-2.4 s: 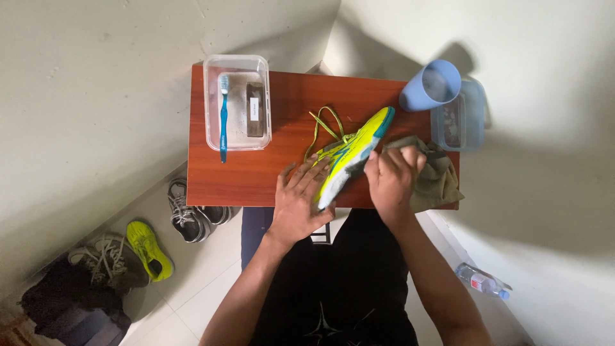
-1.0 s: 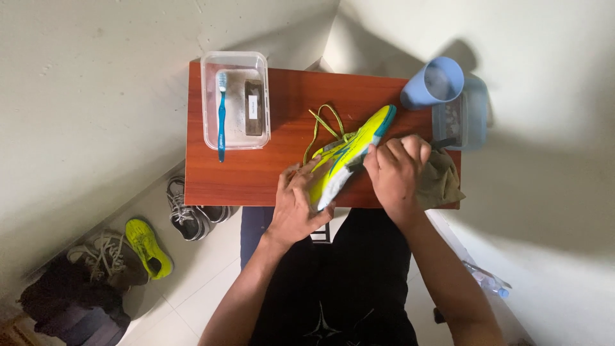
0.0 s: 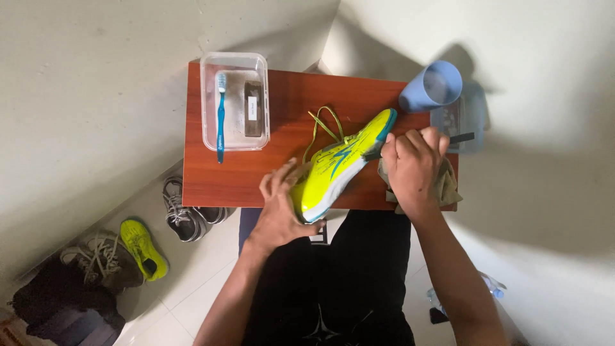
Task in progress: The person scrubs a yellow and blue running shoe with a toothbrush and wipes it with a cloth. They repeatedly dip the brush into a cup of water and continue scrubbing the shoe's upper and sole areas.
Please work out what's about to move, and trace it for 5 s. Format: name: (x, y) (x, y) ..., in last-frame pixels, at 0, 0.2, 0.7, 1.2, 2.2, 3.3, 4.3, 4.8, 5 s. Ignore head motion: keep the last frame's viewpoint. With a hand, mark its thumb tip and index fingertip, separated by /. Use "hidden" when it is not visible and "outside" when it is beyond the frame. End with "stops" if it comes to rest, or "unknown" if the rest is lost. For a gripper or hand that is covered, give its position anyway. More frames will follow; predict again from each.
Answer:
black toothbrush: (419, 147) (419, 147) (405, 153) (426, 136) (432, 149) (422, 135) (424, 135) (409, 142) (419, 140)
left hand: (325, 222)/(299, 179) (314, 228)/(293, 180) (329, 225)/(314, 172) (335, 213)/(320, 160) (340, 208)/(330, 185) (329, 210)/(302, 187) (332, 201)/(323, 170) stops
right hand: (391, 132)/(398, 156) (391, 130)/(400, 158) (370, 149)/(379, 165) (393, 124)/(401, 154) (412, 135)/(415, 160) (397, 120)/(403, 148) (395, 122)/(398, 149) (380, 131)/(392, 158) (398, 125)/(399, 152)

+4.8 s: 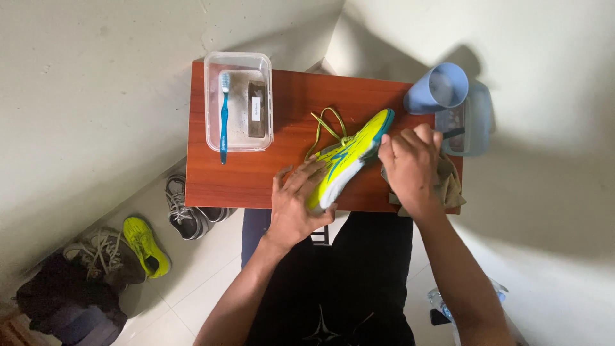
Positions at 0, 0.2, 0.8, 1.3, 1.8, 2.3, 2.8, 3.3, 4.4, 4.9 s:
yellow and blue running shoe: (347, 160) (348, 159) (353, 162) (362, 165) (367, 167) (366, 167) (361, 165) (351, 161) (349, 162) (344, 163)
black toothbrush: (414, 146) (425, 143) (419, 158) (425, 171) (411, 181) (407, 181) (422, 166) (416, 161) (380, 181) (378, 173)
left hand: (335, 205)/(326, 172) (336, 205)/(326, 173) (343, 210)/(335, 178) (353, 214)/(351, 188) (358, 216)/(356, 192) (357, 215)/(355, 192) (348, 210)/(344, 184) (341, 207)/(334, 176) (337, 210)/(331, 177) (330, 220)/(325, 183)
right hand: (385, 134)/(397, 162) (403, 129)/(403, 155) (394, 149)/(400, 168) (406, 160)/(408, 182) (383, 173)/(391, 189) (382, 174)/(388, 185) (397, 153)/(402, 178) (387, 149)/(393, 170) (346, 176)/(360, 190) (344, 166)/(358, 184)

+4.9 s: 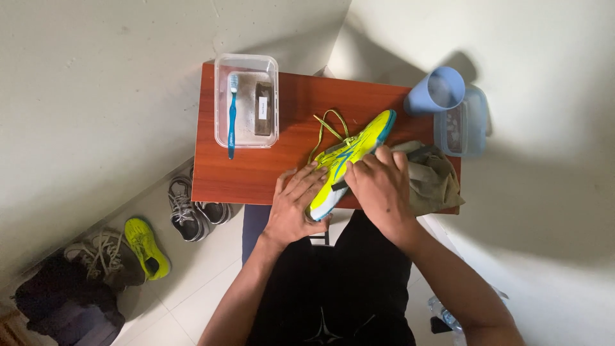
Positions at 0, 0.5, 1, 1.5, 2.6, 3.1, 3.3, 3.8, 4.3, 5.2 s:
black toothbrush: (380, 168) (360, 184) (348, 190) (355, 186) (377, 182) (374, 180) (394, 164) (425, 145) (415, 141) (424, 138)
right hand: (347, 162)/(361, 179) (328, 188)/(339, 196) (321, 193)/(330, 202) (326, 194)/(336, 201) (347, 180)/(355, 190) (345, 180)/(357, 194) (368, 156)/(375, 170) (402, 133)/(400, 152) (377, 132)/(391, 155) (393, 125)/(401, 149)

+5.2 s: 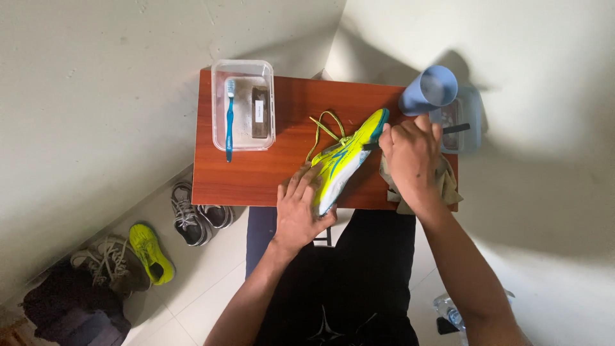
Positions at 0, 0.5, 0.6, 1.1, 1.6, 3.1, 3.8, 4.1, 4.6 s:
black toothbrush: (417, 136) (400, 151) (389, 156) (394, 156) (396, 158) (387, 164) (373, 177) (379, 171) (354, 186)
right hand: (386, 124)/(395, 148) (368, 144)/(377, 160) (358, 149)/(367, 165) (363, 147)/(372, 164) (365, 147)/(374, 164) (360, 155)/(370, 174) (343, 171)/(356, 186) (350, 168)/(359, 182) (321, 190)/(336, 201)

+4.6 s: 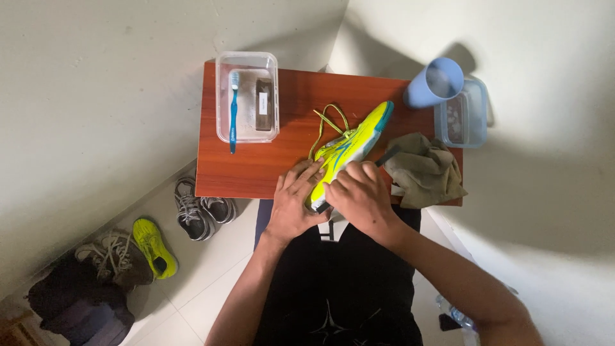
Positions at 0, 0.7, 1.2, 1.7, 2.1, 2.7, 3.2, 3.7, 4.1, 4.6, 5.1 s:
black toothbrush: (358, 179) (358, 169) (367, 178) (390, 159) (423, 131) (404, 147) (498, 103) (476, 88) stops
olive green cloth: (425, 171) (425, 171) (425, 171) (425, 171) (425, 171) (425, 171) (425, 171) (439, 175) (430, 174) (442, 169) (445, 168)
left hand: (333, 205)/(326, 172) (331, 204)/(324, 174) (332, 206)/(325, 171) (333, 205)/(325, 172) (334, 205)/(326, 172) (355, 184)/(346, 157) (451, 172)/(454, 147) (444, 159)/(452, 152) (439, 158)/(443, 157) (435, 157)/(435, 163) (437, 154)/(443, 158)
right hand: (325, 182)/(340, 194) (327, 175)/(340, 187) (336, 177)/(349, 189) (362, 151)/(372, 166) (392, 117)/(402, 142) (394, 145)/(395, 135) (487, 102)/(481, 91) (458, 97)/(451, 82) (481, 134)/(488, 122) (429, 168)/(445, 161) (436, 163)/(441, 165)

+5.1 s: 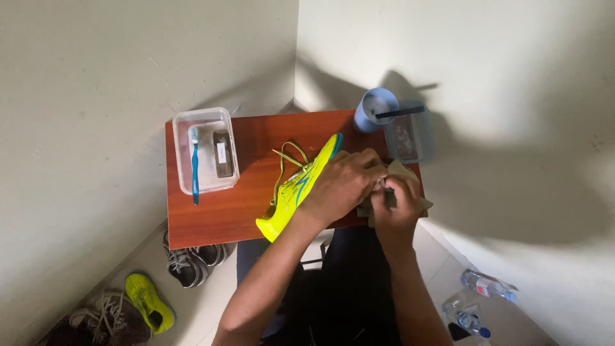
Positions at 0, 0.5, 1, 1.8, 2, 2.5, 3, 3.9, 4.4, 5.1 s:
olive green cloth: (386, 190) (383, 194) (389, 190) (384, 190) (380, 191) (373, 192) (355, 202) (357, 200) (350, 198) (355, 203)
left hand: (374, 180)/(378, 183) (377, 201)/(386, 186) (363, 179)/(373, 163) (300, 250)/(295, 198) (300, 249)/(298, 198) (300, 247)/(296, 197) (299, 249)/(293, 198) (299, 245)/(294, 200) stops
right hand: (379, 186)/(383, 188) (381, 185)/(384, 186) (366, 183)/(371, 182) (334, 181)/(333, 166) (323, 184)/(321, 174) (306, 207)/(303, 197) (291, 234)/(290, 231) (339, 213)/(345, 202) (338, 171)/(331, 167) (301, 236)/(289, 229)

